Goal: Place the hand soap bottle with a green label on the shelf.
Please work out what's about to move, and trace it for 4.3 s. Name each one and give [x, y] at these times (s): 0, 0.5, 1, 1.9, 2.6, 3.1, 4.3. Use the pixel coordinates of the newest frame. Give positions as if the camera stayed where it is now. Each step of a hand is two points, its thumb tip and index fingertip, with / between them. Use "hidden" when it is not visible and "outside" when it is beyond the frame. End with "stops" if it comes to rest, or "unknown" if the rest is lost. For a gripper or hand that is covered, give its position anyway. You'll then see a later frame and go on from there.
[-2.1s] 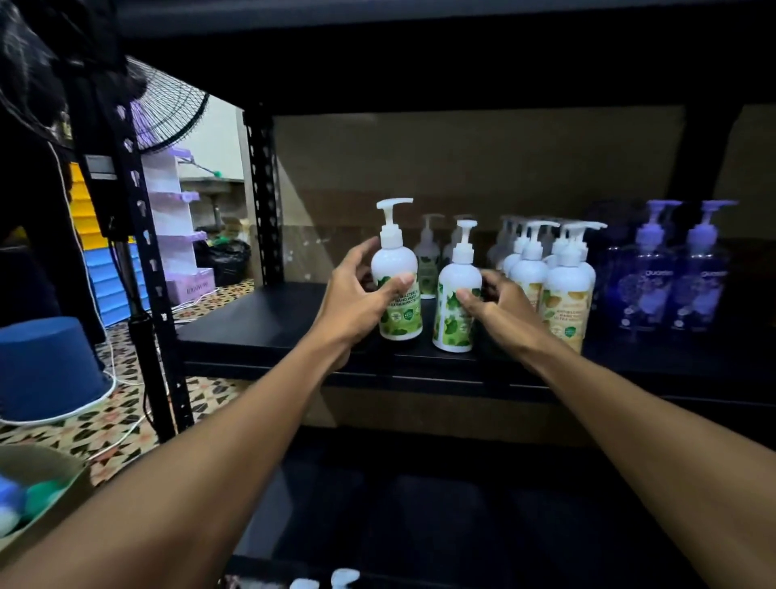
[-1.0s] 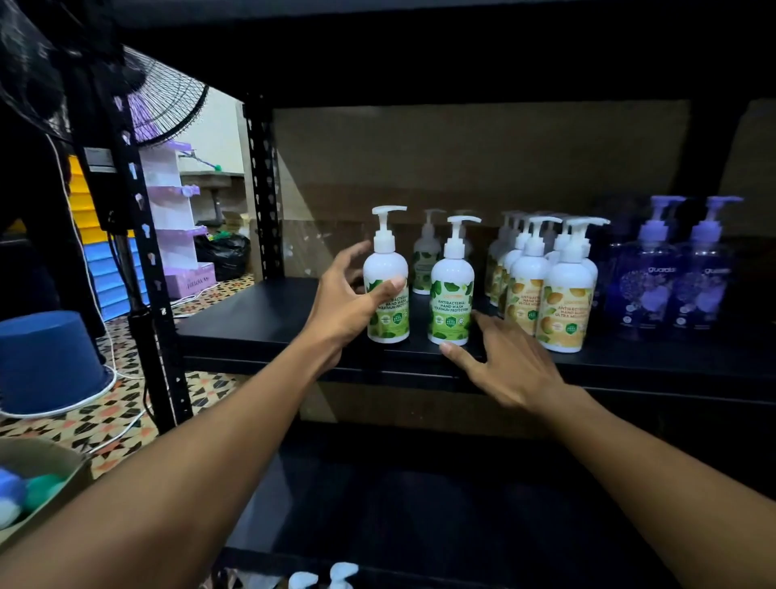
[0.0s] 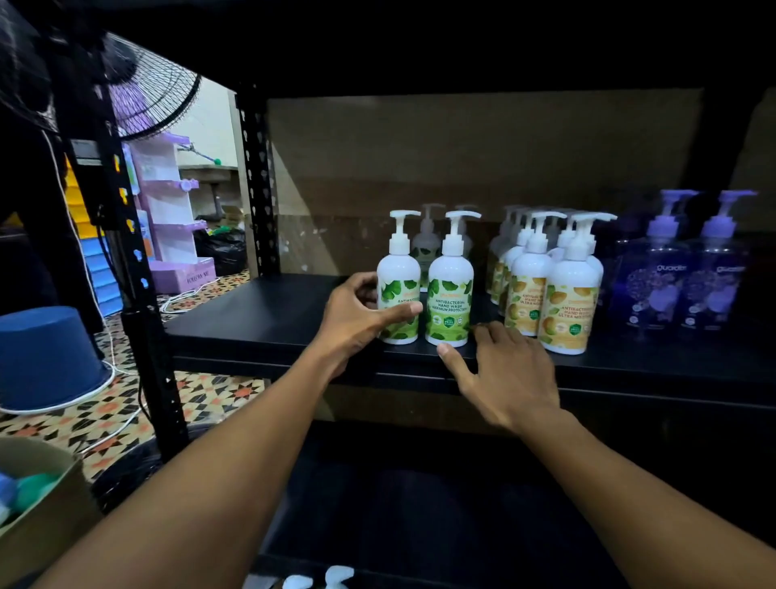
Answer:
white pump soap bottle with green label: [399, 291] [403, 291] [406, 291] [405, 290] [406, 288] [404, 287] [419, 268]
white pump soap bottle with green label: [450, 294] [450, 294] [450, 294] [453, 285] [464, 267] [462, 267] [457, 269]
left hand: [421, 308]/[388, 279] [416, 314]/[391, 290] [413, 316]/[391, 292] [412, 316]/[396, 296] [411, 313]/[398, 294] [411, 313]/[398, 295] [425, 292]/[405, 276]
right hand: [444, 341]/[477, 335] [443, 345]/[477, 333] [444, 342]/[475, 332] [439, 306]/[469, 286] [452, 288]/[479, 276] [451, 289]/[476, 277] [445, 326]/[451, 315]

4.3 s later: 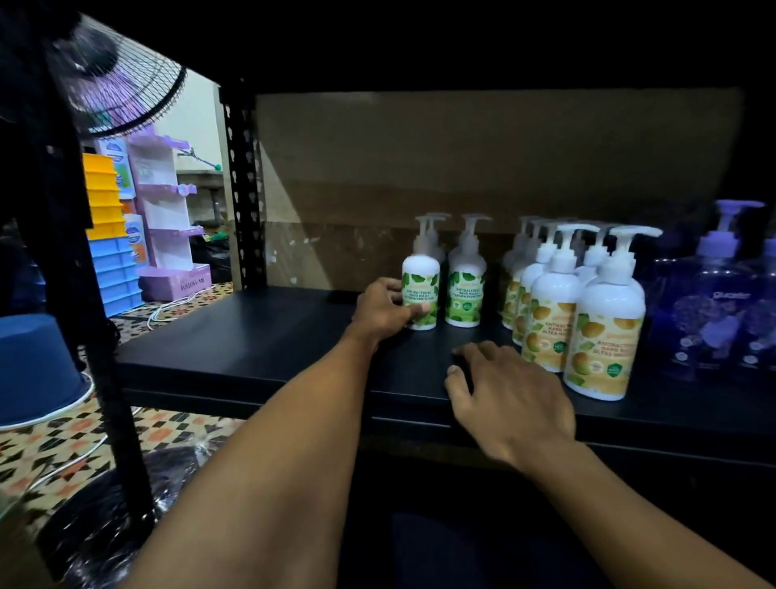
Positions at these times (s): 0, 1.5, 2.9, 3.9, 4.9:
left hand: [428, 313]/[405, 293] [436, 311]/[423, 292] outside outside outside
right hand: [452, 360]/[459, 344] [454, 361]/[456, 346] outside outside outside

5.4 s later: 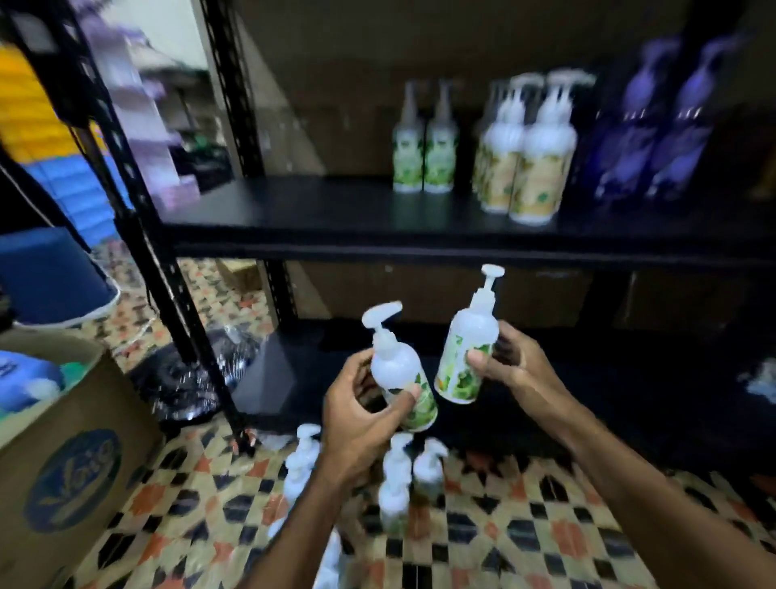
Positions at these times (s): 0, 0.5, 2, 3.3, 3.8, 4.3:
white pump soap bottle with green label: [400, 378] [362, 144] [365, 153] [388, 160] stops
white pump soap bottle with green label: [468, 346] [438, 152] [433, 162] stops
left hand: [416, 387]/[389, 351] [381, 150]/[364, 114] [384, 149]/[361, 126] [398, 181]/[380, 157] stops
right hand: [466, 358]/[466, 331] [431, 140]/[445, 124] [423, 198]/[455, 210] [412, 210]/[455, 203] [414, 206]/[451, 200] [413, 188]/[449, 163]

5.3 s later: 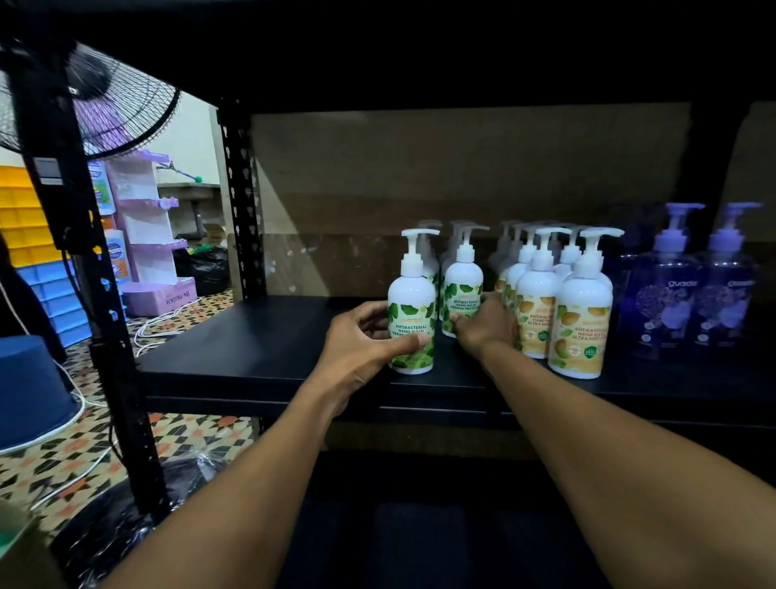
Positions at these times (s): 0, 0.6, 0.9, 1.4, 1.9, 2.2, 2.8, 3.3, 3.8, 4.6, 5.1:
white pump soap bottle with green label: [411, 316] [411, 316] [413, 316] [424, 295] [429, 292] [429, 292] stops
white pump soap bottle with green label: hidden hidden hidden hidden hidden hidden hidden outside outside outside [432, 528]
white pump soap bottle with green label: hidden hidden hidden hidden hidden hidden hidden outside outside outside [521, 487]
left hand: [422, 344]/[403, 312] [424, 343]/[404, 311] [426, 340]/[396, 303] [436, 319]/[407, 298] [447, 308]/[415, 297] [445, 316]/[416, 299] [437, 332]/[401, 293] outside/[410, 547] outside outside [452, 520]/[410, 466]
right hand: [451, 314]/[474, 305] [448, 319]/[483, 309] [453, 351]/[471, 346] [468, 359]/[468, 356] [466, 363]/[471, 372] [466, 361]/[470, 369] [464, 359]/[467, 352] outside/[519, 569] outside outside [512, 510]/[524, 436]

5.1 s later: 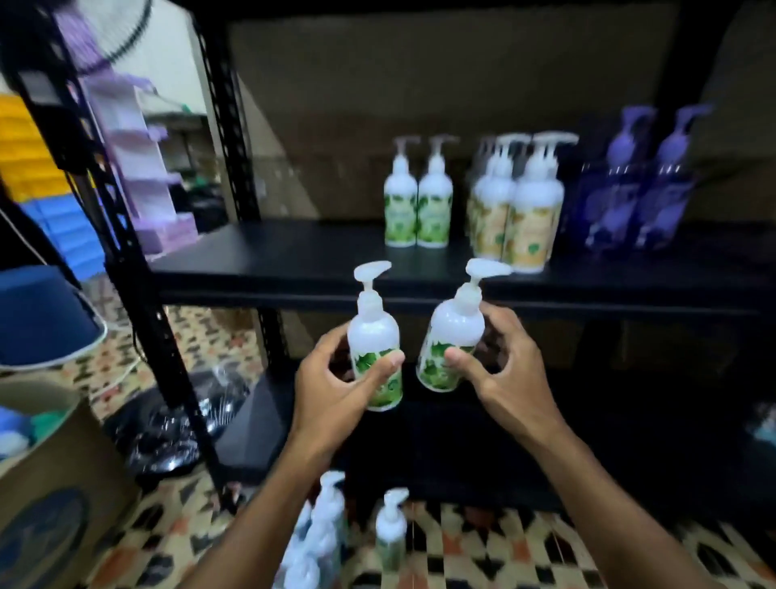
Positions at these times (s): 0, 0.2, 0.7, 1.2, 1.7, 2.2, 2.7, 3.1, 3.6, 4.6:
white pump soap bottle with green label: [375, 350] [357, 230] [356, 198] [348, 199] [348, 208] [370, 209] stops
white pump soap bottle with green label: [452, 336] [440, 230] [430, 222] [428, 220] [426, 219] [426, 219] [426, 219] [426, 219] [426, 219] [437, 212]
left hand: [401, 362]/[373, 331] [390, 245]/[365, 223] [385, 207]/[372, 194] [376, 203]/[360, 192] [377, 213]/[359, 200] [399, 214]/[372, 202] [395, 239]/[369, 213] stops
right hand: [447, 356]/[465, 307] [447, 237]/[462, 189] [434, 216]/[440, 188] [414, 249]/[442, 216] [409, 260]/[434, 235] [415, 271]/[458, 259] [414, 273]/[457, 247] [414, 272]/[457, 248] [412, 270]/[456, 246] [421, 238]/[446, 229]

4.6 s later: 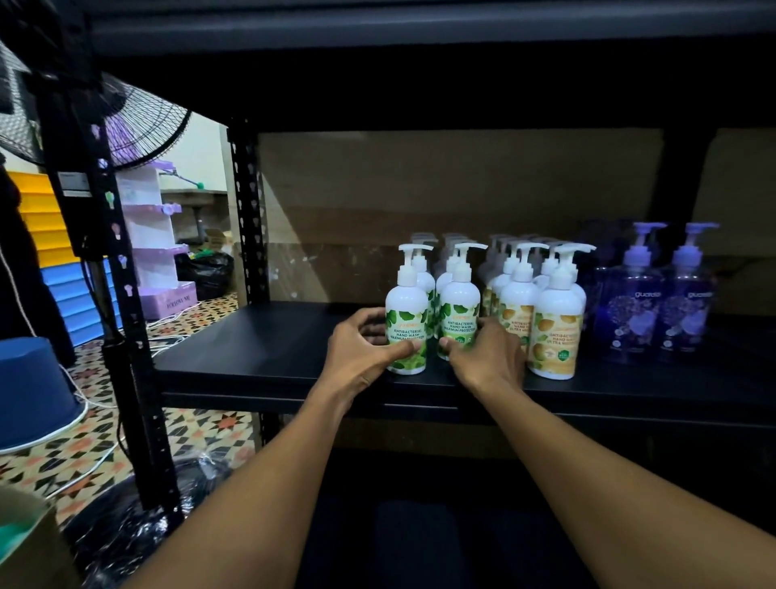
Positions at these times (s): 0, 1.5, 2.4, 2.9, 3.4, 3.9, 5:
white pump soap bottle with green label: [406, 322] [410, 320] [421, 309] [421, 307] [420, 308] [420, 308] [424, 321]
left hand: [418, 345]/[394, 314] [422, 342]/[392, 319] [444, 332]/[416, 324] [434, 332]/[408, 319] [442, 331]/[415, 321] [434, 332]/[410, 319] [408, 539]/[398, 497]
right hand: [443, 339]/[468, 330] [471, 364]/[489, 360] [470, 371]/[479, 362] [469, 373]/[478, 361] [469, 373]/[477, 360] [472, 372]/[476, 355] [492, 582]/[485, 507]

